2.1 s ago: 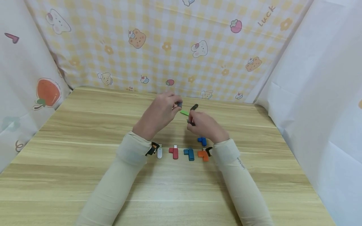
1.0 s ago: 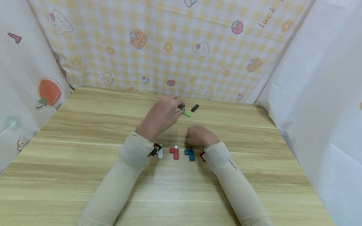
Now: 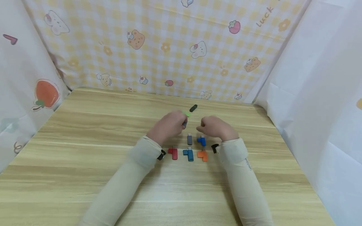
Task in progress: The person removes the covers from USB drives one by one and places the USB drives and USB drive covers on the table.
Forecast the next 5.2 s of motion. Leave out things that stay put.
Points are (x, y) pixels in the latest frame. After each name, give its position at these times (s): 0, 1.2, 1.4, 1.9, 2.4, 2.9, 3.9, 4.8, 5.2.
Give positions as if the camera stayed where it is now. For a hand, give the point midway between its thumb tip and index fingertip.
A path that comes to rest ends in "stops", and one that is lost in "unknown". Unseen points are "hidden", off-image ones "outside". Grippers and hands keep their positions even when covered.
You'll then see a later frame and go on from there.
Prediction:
gray USB drive cover: (185, 122) hidden hidden (185, 140) stops
green USB drive: (188, 115) (188, 115) (188, 115) (188, 115) (188, 115) (188, 115) (183, 113) (179, 115) (176, 109)
green USB drive cover: (181, 113) (181, 113) (181, 113) (181, 113) (181, 113) (181, 113) (183, 116) (175, 116) (170, 108)
left hand: (183, 128) (183, 139) (183, 139) (179, 129) (171, 119) (170, 118) (170, 119) (169, 118) (166, 114)
right hand: (199, 131) (201, 129) (202, 129) (201, 125) (198, 119) (190, 116) (186, 117) (180, 115) (177, 111)

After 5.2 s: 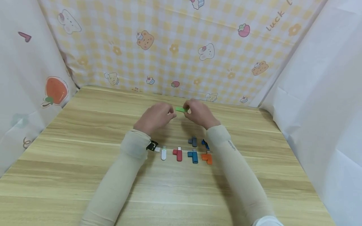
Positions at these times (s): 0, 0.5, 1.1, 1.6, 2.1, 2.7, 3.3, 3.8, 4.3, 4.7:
green USB drive: (183, 110) (184, 107) (186, 108) (187, 107) (188, 106) (187, 106) (189, 106) (210, 101) (206, 103) (196, 111)
green USB drive cover: (177, 109) (178, 106) (179, 107) (180, 107) (181, 105) (180, 105) (181, 106) (164, 97) (170, 100) (171, 101)
left hand: (172, 115) (173, 106) (178, 108) (180, 108) (180, 107) (180, 106) (181, 107) (165, 100) (169, 102) (170, 103)
right hand: (183, 112) (183, 109) (185, 109) (184, 108) (185, 107) (185, 107) (186, 107) (207, 101) (204, 104) (195, 112)

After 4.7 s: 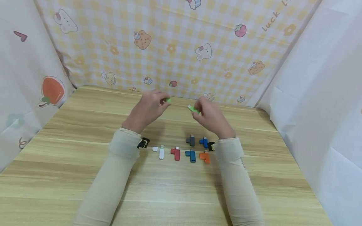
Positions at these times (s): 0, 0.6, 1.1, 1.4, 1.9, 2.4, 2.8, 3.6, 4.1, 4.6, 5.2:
green USB drive: (193, 110) (183, 126) hidden hidden hidden (177, 140) stops
green USB drive cover: (169, 100) (170, 102) (172, 104) (172, 104) (172, 105) (171, 110) (172, 119) hidden hidden (173, 139) (173, 139)
left hand: (168, 103) (170, 105) (171, 106) (172, 106) (172, 107) (170, 112) (171, 121) (170, 138) (170, 139) (170, 134) (171, 113)
right hand: (193, 111) (178, 128) (173, 139) (172, 143) (174, 143) (176, 139) (187, 128) (191, 126) (195, 125) (201, 121) (202, 113)

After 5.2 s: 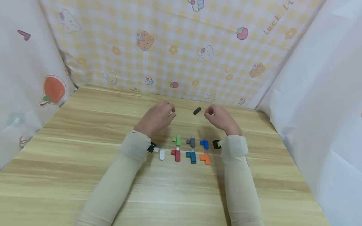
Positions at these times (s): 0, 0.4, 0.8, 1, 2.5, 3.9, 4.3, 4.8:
black USB drive: (198, 110) (197, 110) (197, 109) (196, 111) (186, 109) (184, 106) (186, 106) (192, 104)
black USB drive cover: (195, 113) (195, 113) (194, 112) (194, 113) (179, 107) (176, 105) (176, 105) (170, 102)
left hand: (172, 114) (167, 109) (166, 110) (167, 111) (169, 106) (175, 106) (176, 107) (171, 103)
right hand: (203, 114) (197, 113) (195, 112) (194, 112) (184, 112) (180, 107) (182, 107) (189, 105)

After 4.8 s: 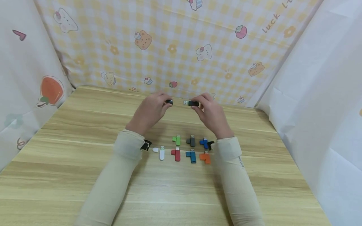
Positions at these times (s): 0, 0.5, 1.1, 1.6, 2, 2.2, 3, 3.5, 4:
black USB drive: (192, 104) (191, 104) (173, 115) hidden hidden hidden (163, 139) stops
black USB drive cover: (170, 102) (168, 100) (164, 97) (164, 97) (165, 98) (165, 98) (158, 123) hidden hidden
left hand: (170, 103) (168, 101) (164, 98) (164, 98) (165, 100) (165, 100) (155, 127) (154, 140) unknown
right hand: (189, 105) (188, 105) (170, 118) (159, 136) (159, 140) (160, 141) (182, 120) (187, 118) unknown

